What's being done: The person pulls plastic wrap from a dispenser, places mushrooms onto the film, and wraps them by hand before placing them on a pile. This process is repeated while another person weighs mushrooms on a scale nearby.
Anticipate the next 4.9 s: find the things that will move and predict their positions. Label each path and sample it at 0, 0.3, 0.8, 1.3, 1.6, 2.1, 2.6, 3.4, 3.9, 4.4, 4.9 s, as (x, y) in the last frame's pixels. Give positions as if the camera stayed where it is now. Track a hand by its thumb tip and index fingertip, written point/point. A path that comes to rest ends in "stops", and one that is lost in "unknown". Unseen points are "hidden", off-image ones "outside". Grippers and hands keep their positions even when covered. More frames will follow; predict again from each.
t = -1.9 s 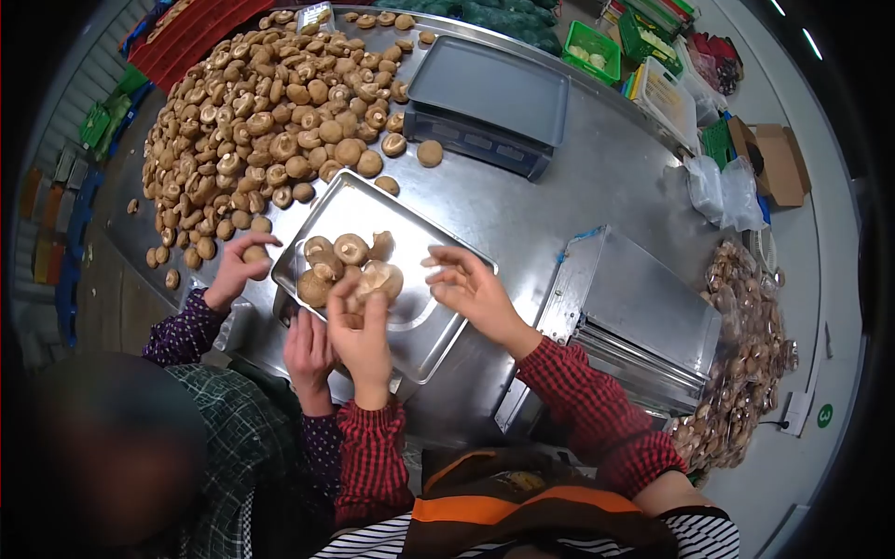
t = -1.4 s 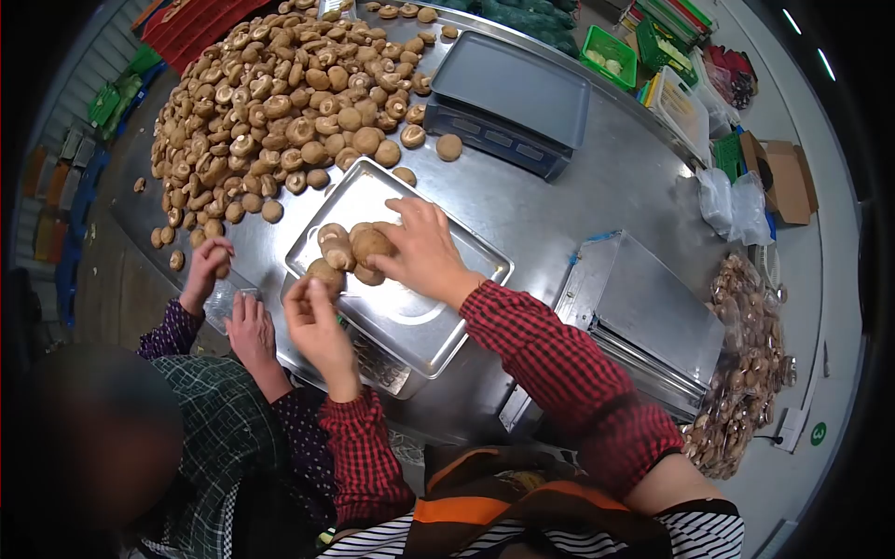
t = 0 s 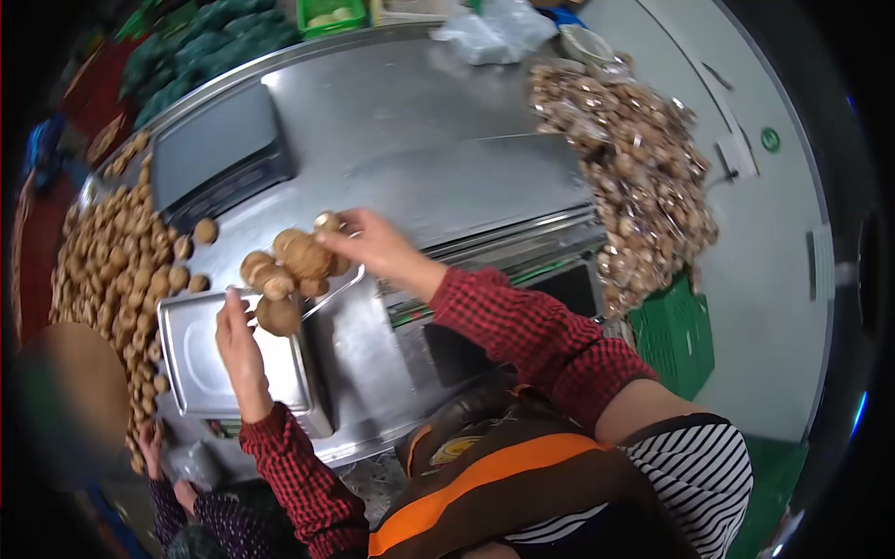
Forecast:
clear tray of mushrooms: (291, 273) (475, 181) (495, 189) (495, 189) (493, 186) (489, 189) (527, 294) (562, 383) (609, 355) hidden hidden
clear plastic wrap: hidden (504, 244) (508, 245) (558, 156) (484, 171) (481, 193) (519, 289) (548, 385) (588, 358) hidden hidden
left hand: (231, 292)/(248, 298) (427, 164)/(417, 181) (420, 276)/(396, 288) (407, 154)/(435, 163) (455, 186)/(438, 163) (446, 212)/(432, 205) (454, 289)/(457, 317) (549, 352)/(545, 353) (612, 355)/(605, 348) (543, 295)/(550, 298) (394, 375)/(406, 370)
right hand: (324, 237)/(335, 223) (512, 157)/(503, 167) (564, 232)/(575, 234) (620, 127)/(616, 134) (528, 133)/(513, 144) (531, 171)/(535, 183) (583, 266)/(569, 277) (564, 386)/(559, 372) (641, 351)/(622, 335) (713, 130)/(693, 121) (373, 355)/(364, 356)

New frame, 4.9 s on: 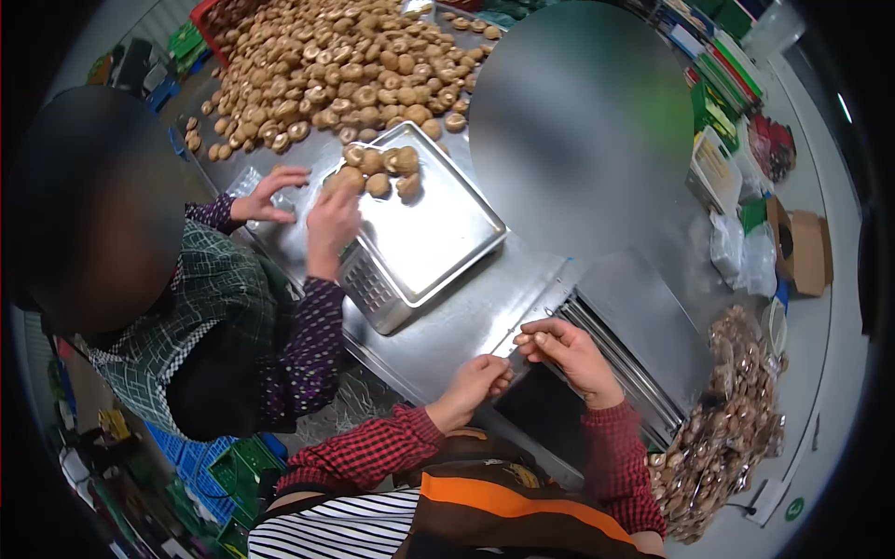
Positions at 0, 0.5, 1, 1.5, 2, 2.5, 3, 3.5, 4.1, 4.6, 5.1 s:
clear tray of mushrooms: (375, 172) (375, 172) (375, 172) (384, 167) (483, 206) (664, 328) (666, 338) (666, 338) (662, 340) (657, 355) (632, 404)
clear plastic wrap: hidden hidden hidden hidden hidden (633, 384) (622, 377) (680, 373) (657, 327) (646, 349) (626, 394)
left hand: (506, 361)/(512, 369) (467, 319)/(474, 326) (388, 221)/(389, 221) (353, 152)/(346, 149) (439, 169)/(441, 172) (663, 286)/(651, 287) (585, 328)/(567, 321) (645, 295)/(637, 319) (632, 349)/(652, 302) (625, 350)/(626, 316) (611, 377)/(592, 375)
right hand: (540, 335)/(526, 329) (492, 297)/(484, 295) (481, 255)/(474, 259) (405, 187)/(435, 156) (514, 240)/(533, 208) (674, 353)/(684, 338) (658, 418)/(656, 426) (716, 405)/(711, 416) (690, 329)/(675, 328) (672, 373)/(666, 382) (660, 425)/(643, 423)

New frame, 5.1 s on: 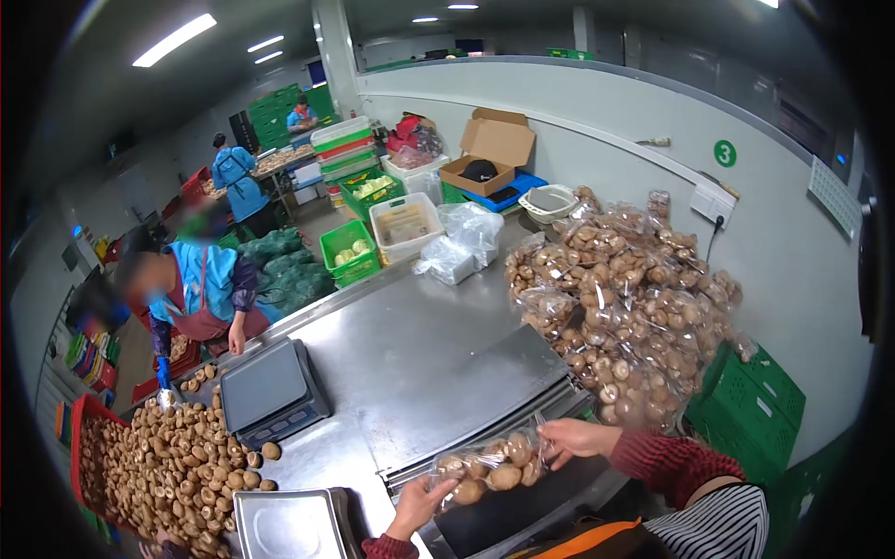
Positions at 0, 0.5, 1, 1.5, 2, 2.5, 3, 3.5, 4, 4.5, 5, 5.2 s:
clear tray of mushrooms: (487, 467) (552, 511) (562, 553) (594, 538) (663, 243) hidden hidden hidden hidden hidden hidden hidden
clear plastic wrap: (487, 461) (550, 512) (557, 554) (587, 541) (659, 247) hidden hidden hidden hidden hidden hidden hidden
left hand: (451, 480)/(449, 490) (489, 513)/(479, 527) (531, 538)/(537, 532) (595, 523)/(606, 531) (559, 427)/(574, 427) (484, 472)/(495, 470) (363, 552)/(371, 549) (326, 551)/(333, 550) (319, 548)/(327, 547) (321, 552)/(326, 551) outside outside
right hand: (539, 426)/(534, 440) (608, 480)/(610, 486) (570, 548)/(561, 544) (619, 495)/(599, 491) (682, 257)/(670, 251) (485, 373)/(477, 378) (374, 519)/(375, 521) (360, 540)/(362, 542) (356, 545)/(363, 546) (357, 543)/(362, 545) (322, 501)/(328, 505) (310, 505)/(317, 508)

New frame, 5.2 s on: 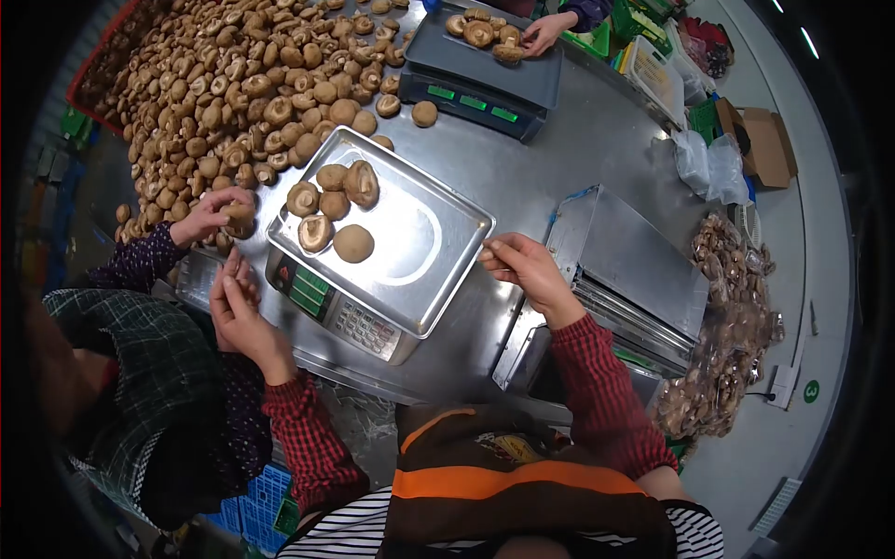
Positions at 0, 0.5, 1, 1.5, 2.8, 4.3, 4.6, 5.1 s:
clear tray of mushrooms: (330, 204) (330, 204) (330, 204) (330, 204) (482, 221) (623, 275) stops
clear tray of mushrooms: (487, 35) (487, 35) (487, 35) (487, 35) (487, 35) (625, 210) (680, 220) (707, 295)
round brown mushroom: (352, 243) (352, 243) (352, 243) (357, 250) (502, 221) (676, 279) stops
left hand: (223, 277)/(231, 263) (213, 285)/(218, 279) (210, 279)/(216, 272) (272, 240)/(275, 237) (511, 273)/(497, 202) (639, 184)/(595, 174) (693, 187)/(664, 175) (728, 257)/(702, 249)
right hand: (496, 240)/(485, 243) (428, 233)/(425, 230) (390, 249)/(393, 239) (349, 266)/(356, 221) (533, 228)/(559, 207) (650, 208)/(642, 208) (697, 227)/(688, 229) (713, 315)/(704, 312)

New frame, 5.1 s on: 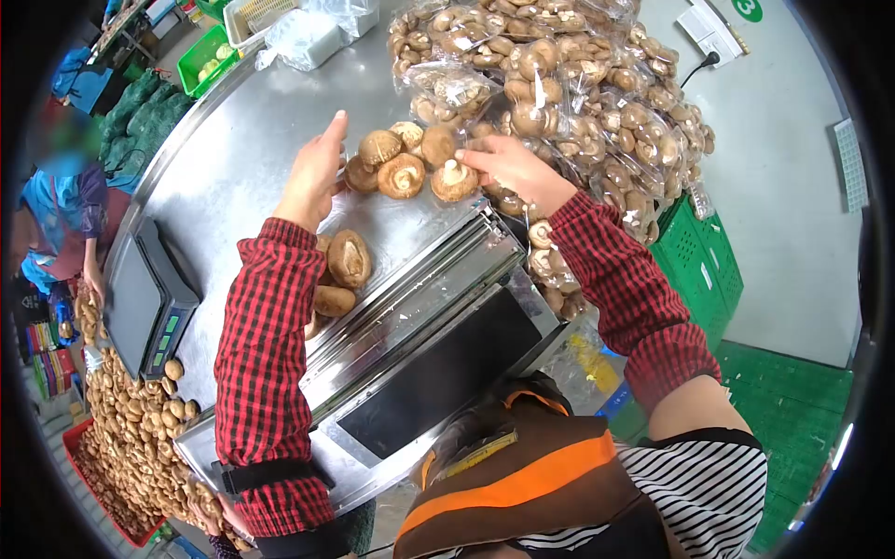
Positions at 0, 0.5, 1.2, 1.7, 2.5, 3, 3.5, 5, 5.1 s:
clear tray of mushrooms: (333, 277) (318, 278) (304, 299) (304, 299) (295, 305) (356, 373) (455, 413) hidden hidden
clear tray of mushrooms: hidden (113, 309) (113, 309) (113, 309) (113, 309) (113, 309) (113, 309) (113, 309) (255, 289)
round brown mushroom: (297, 287) (295, 289) (284, 306) (284, 306) (285, 320) (347, 397) (456, 426) hidden hidden
clear plastic wrap: (377, 335) (377, 335) (350, 355) (227, 344) (290, 311) (357, 371) (451, 405) (327, 375) (327, 375)
left hand: (340, 112)/(339, 136) (225, 323)/(235, 310) (296, 391)/(289, 405) (157, 390)/(166, 365) (258, 357)/(250, 335) (285, 387)/(300, 399) (371, 406)/(371, 423) (247, 352)/(204, 355) (248, 348)/(208, 346)
right hand: (458, 155)/(457, 155) (351, 271)/(351, 226) (417, 294)/(444, 282) (326, 176)/(300, 195) (318, 267)/(366, 258) (415, 318)/(409, 330) (535, 370)/(538, 382) (206, 270)/(207, 244) (201, 298)/(198, 270)

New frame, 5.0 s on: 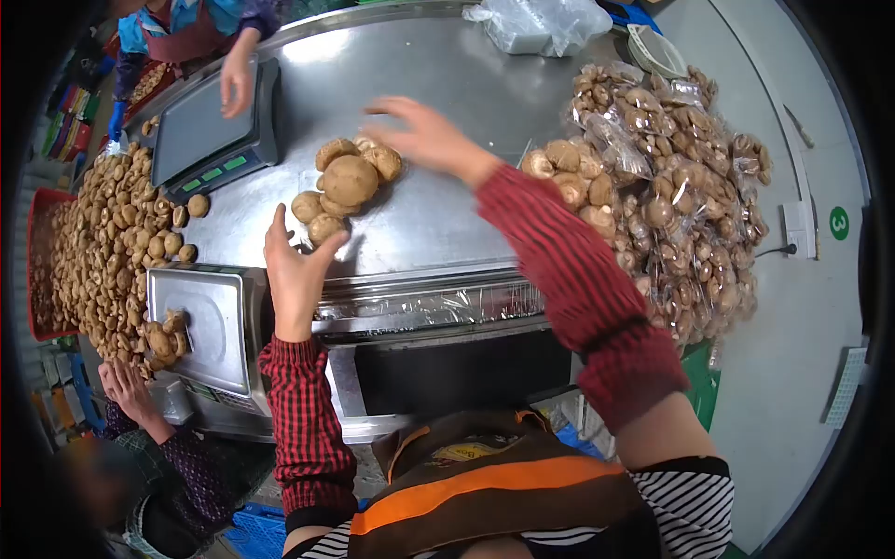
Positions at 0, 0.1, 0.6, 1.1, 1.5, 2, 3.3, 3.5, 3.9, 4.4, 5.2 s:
clear tray of mushrooms: (566, 179) (566, 179) (566, 179) (566, 179) (566, 179) (566, 179) (566, 179) (566, 179) (566, 179) (569, 182) (437, 223)
clear tray of mushrooms: (344, 186) (337, 191) (449, 236) (449, 236) (443, 234) (451, 267) (497, 394) (516, 444) (560, 420) hidden hidden
clear plastic wrap: (427, 306) (427, 306) (445, 308) (457, 328) (434, 212) (440, 260) (488, 386) (500, 432) (534, 404) (522, 297) (450, 296)
left hand: (336, 236)/(282, 209) (340, 233)/(291, 203) (332, 287)/(309, 276) (295, 339)/(287, 377) (398, 224)/(386, 187) (386, 272)/(377, 240) (463, 356)/(445, 366) (506, 394)/(497, 407) (529, 395)/(554, 394) (556, 149)/(543, 128) (360, 306)/(336, 315)
right hand: (374, 133)/(377, 114) (336, 154)/(339, 130) (554, 272)/(568, 257) (597, 290)/(604, 321) (489, 170)/(493, 177) (483, 198)/(511, 225) (553, 387)/(538, 392) (515, 442)/(506, 429) (577, 416)/(599, 380) (597, 187)/(620, 177) (525, 291)/(548, 295)

